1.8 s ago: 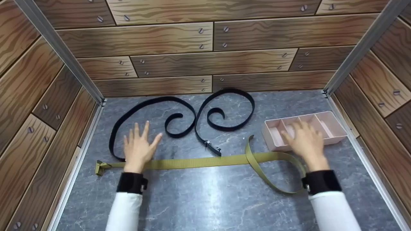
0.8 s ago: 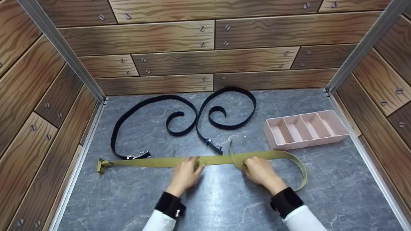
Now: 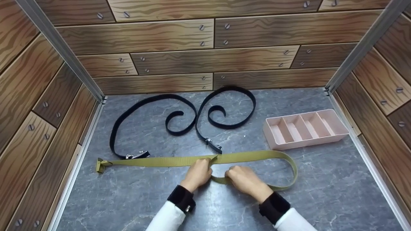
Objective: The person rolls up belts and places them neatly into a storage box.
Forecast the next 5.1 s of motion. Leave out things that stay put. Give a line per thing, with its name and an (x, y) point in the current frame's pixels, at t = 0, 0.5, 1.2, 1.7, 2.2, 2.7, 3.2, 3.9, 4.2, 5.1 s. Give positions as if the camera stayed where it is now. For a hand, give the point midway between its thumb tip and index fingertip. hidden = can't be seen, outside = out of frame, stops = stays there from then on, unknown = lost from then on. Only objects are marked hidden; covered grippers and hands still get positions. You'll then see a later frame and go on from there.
olive green canvas belt: (226, 158) (218, 157) (211, 151) (211, 150) (210, 150) (210, 150) (210, 149) (207, 149) stops
left hand: (215, 169) (209, 169) (216, 178) (214, 173) (211, 167) (208, 168) (213, 170) stops
right hand: (237, 179) (234, 170) (222, 169) (218, 170) (217, 173) (215, 177) (220, 178) (224, 170) (224, 173) (227, 172)

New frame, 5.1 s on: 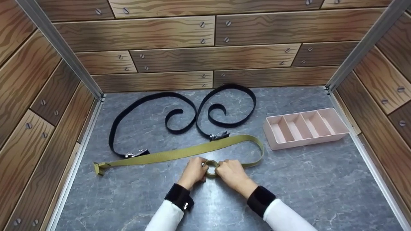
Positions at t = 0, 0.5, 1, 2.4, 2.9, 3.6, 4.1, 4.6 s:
olive green canvas belt: (205, 148) (203, 147) (203, 147) (199, 147) (199, 147) (196, 147) (195, 148) (192, 148)
right hand: (227, 171) (225, 172) (221, 175) (227, 174) (225, 180) (225, 178) (225, 178) (222, 180)

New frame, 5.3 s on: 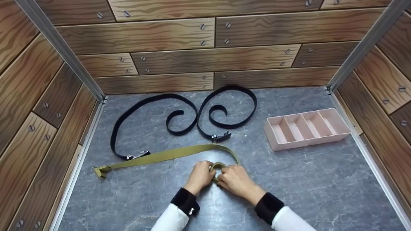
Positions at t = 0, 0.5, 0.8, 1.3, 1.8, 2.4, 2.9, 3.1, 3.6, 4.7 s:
olive green canvas belt: (193, 150) (191, 150) (192, 150) (191, 151) (192, 150) (192, 151) (199, 150) (200, 150) (205, 152) (210, 153)

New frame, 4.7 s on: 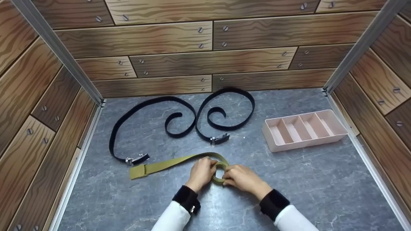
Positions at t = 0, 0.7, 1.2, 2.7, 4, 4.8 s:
olive green canvas belt: (209, 155) (211, 158) (213, 156) (214, 165) stops
left hand: (223, 167) (222, 169) (217, 171) (215, 172) (219, 169) (217, 169)

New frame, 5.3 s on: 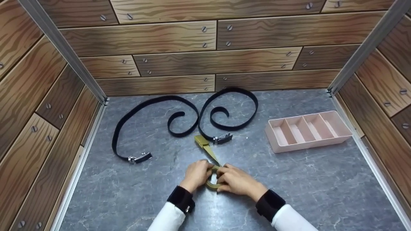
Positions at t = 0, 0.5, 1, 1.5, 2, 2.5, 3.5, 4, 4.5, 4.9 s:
olive green canvas belt: (215, 168) (214, 169) (217, 168) (215, 170) (215, 170) (215, 171) (215, 174) (215, 173) (217, 162) (225, 160)
left hand: (219, 172) (214, 173) (219, 170) (213, 176) (215, 171) (217, 170) (214, 170) (214, 166) (217, 153) (225, 153)
right hand: (222, 189) (221, 186) (224, 169) (224, 172) (223, 170) (222, 172) (223, 173) (223, 168) (227, 158) (234, 156)

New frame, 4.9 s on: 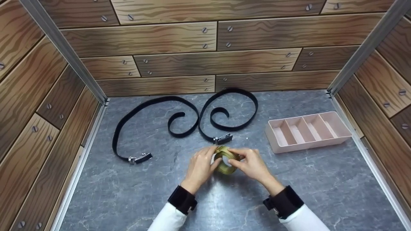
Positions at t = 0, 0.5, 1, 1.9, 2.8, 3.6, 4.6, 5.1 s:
olive green canvas belt: (225, 160) (264, 130) (285, 130) (275, 124) (277, 127) stops
black belt with metal buckle: (230, 90) (230, 90) (230, 90) (230, 90) (230, 90) (230, 90) (229, 95) (231, 100)
left hand: (225, 153) (224, 167) (215, 175) (214, 174) (216, 161) (215, 156) (209, 165) (185, 159)
right hand: (234, 156) (275, 135) (293, 132) (278, 127) (256, 141) (228, 151) (236, 136) (247, 152)

